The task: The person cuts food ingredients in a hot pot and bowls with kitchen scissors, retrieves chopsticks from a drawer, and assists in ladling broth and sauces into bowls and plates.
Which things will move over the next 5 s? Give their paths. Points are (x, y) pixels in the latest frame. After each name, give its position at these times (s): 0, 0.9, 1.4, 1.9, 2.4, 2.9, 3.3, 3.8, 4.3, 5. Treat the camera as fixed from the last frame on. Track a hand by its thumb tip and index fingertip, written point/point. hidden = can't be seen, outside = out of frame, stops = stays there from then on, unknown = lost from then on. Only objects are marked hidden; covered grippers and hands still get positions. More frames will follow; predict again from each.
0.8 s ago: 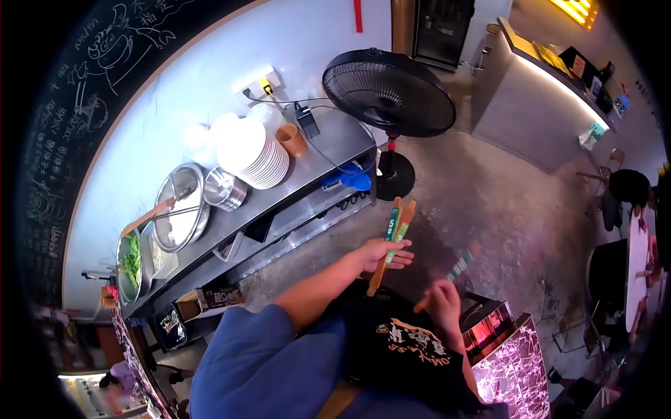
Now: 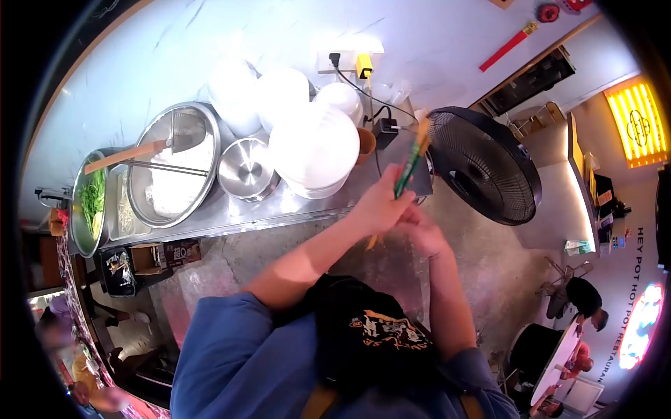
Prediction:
bunch of wooden chopsticks in green wrappers: (407, 176) (368, 118) (374, 120) (380, 123) hidden hidden hidden hidden hidden hidden
left hand: (410, 193)/(403, 179) (342, 257)/(342, 248) (375, 269)/(370, 264) (332, 238)/(330, 246) (457, 276)/(451, 279) (463, 355)/(456, 354) (444, 371)/(436, 368) outside/(402, 416) outside outside
right hand: (404, 220)/(398, 197) (370, 140)/(386, 128) (390, 408)/(384, 406) (362, 371)/(360, 371) (382, 365)/(381, 363) outside outside outside outside outside

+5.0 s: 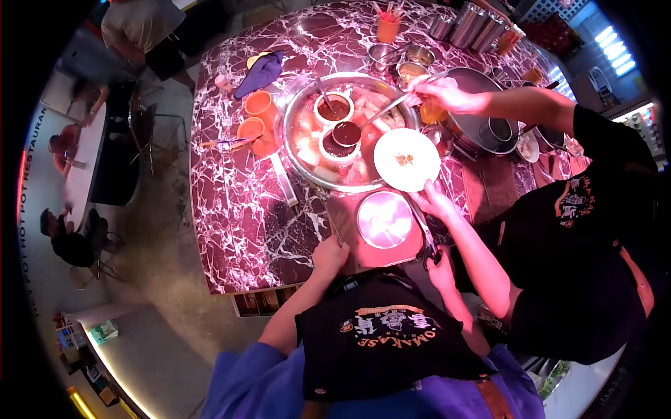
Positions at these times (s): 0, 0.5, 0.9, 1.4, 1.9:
black-handled kitchen scissors: (427, 237) (433, 240) (433, 236) (438, 245) (437, 244)
metal tongs: (284, 179) (284, 179) (331, 150) (342, 137) (351, 127)
left hand: (346, 243)/(338, 246) (309, 254)/(311, 250) (319, 157)/(316, 158) (366, 131)/(363, 130) (352, 122)/(350, 129)

